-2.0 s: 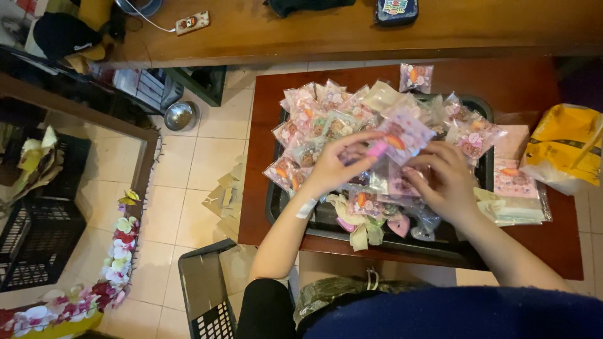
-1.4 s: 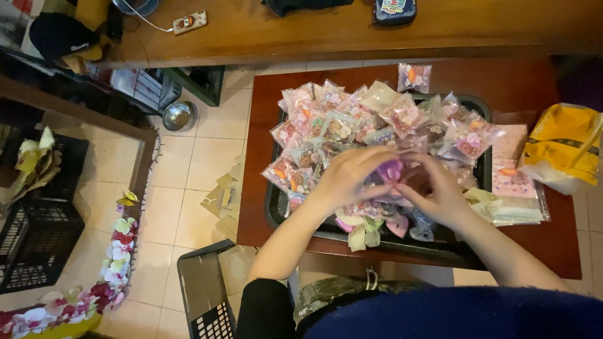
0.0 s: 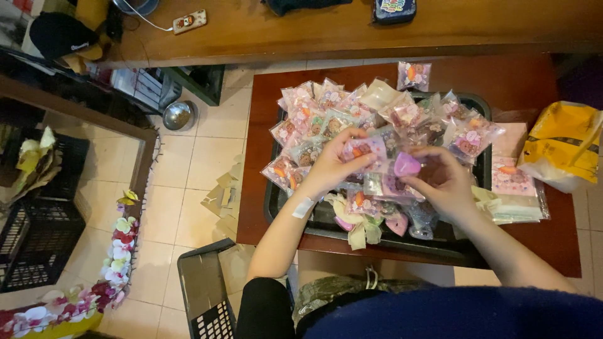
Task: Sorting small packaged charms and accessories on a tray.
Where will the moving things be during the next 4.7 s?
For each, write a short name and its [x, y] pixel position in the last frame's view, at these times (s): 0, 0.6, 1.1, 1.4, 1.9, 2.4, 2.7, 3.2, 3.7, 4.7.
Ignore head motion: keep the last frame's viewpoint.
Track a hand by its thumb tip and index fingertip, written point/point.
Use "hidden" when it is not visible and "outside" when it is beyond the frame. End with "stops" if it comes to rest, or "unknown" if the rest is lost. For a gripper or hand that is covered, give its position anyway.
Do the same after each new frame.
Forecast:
clear packet with pink card and charms: [369, 153] [377, 171] [378, 176] [379, 169] [379, 170] [377, 164] [377, 163] [379, 166] [380, 176] [390, 180]
pink-purple heart charm: [406, 165] [408, 171] [409, 172] [409, 173] [408, 171] [407, 168] [404, 168] [403, 168] [393, 173] [397, 177]
left hand: [370, 158]/[368, 140] [379, 170]/[382, 162] [376, 172]/[379, 168] [378, 161]/[377, 158] [378, 162]/[379, 159] [381, 169]/[383, 147] [381, 169]/[380, 149] [387, 180]/[388, 156] [387, 185]/[390, 159] [387, 176]/[391, 164]
right hand: [406, 181]/[414, 156] [410, 184]/[418, 161] [408, 185]/[415, 160] [407, 191]/[409, 162] [408, 187]/[409, 159] [410, 182]/[415, 156] [406, 184]/[409, 158] [406, 181]/[409, 160] [404, 187]/[403, 175] [419, 174]/[427, 152]

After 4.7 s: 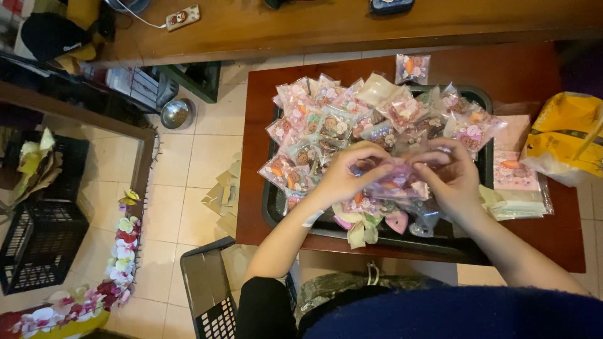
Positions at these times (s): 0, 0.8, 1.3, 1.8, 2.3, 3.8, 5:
clear packet with pink card and charms: [389, 176] [392, 177] [375, 167] [367, 170] [364, 165] [370, 146] [365, 155]
left hand: [386, 173]/[390, 160] [389, 167]/[385, 147] [364, 151]/[361, 142] [353, 163]/[356, 146] [352, 155]/[355, 135] [377, 169]/[358, 116] [365, 156]/[362, 147]
right hand: [418, 169]/[426, 147] [417, 170]/[425, 156] [399, 153]/[401, 142] [386, 155]/[383, 141] [388, 153]/[383, 146] [399, 144]/[393, 135] [403, 146]/[411, 131]

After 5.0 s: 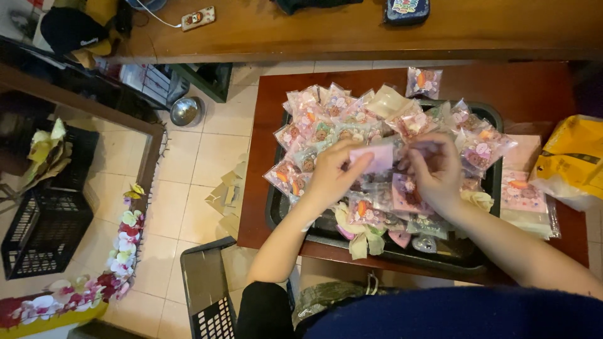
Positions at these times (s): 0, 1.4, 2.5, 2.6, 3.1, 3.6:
clear packet with pink card and charms: [372, 160] [382, 167] [384, 170] [384, 171] [390, 168] [382, 161]
left hand: [372, 161]/[369, 152] [369, 160]/[371, 150] [364, 160]/[375, 153] [363, 159]/[372, 157] [364, 162]/[376, 157] [365, 158]/[361, 136]
right hand: [410, 153]/[419, 139] [406, 156]/[407, 150] [406, 160]/[403, 158] [406, 160]/[404, 158] [413, 156]/[410, 159] [402, 153]/[417, 135]

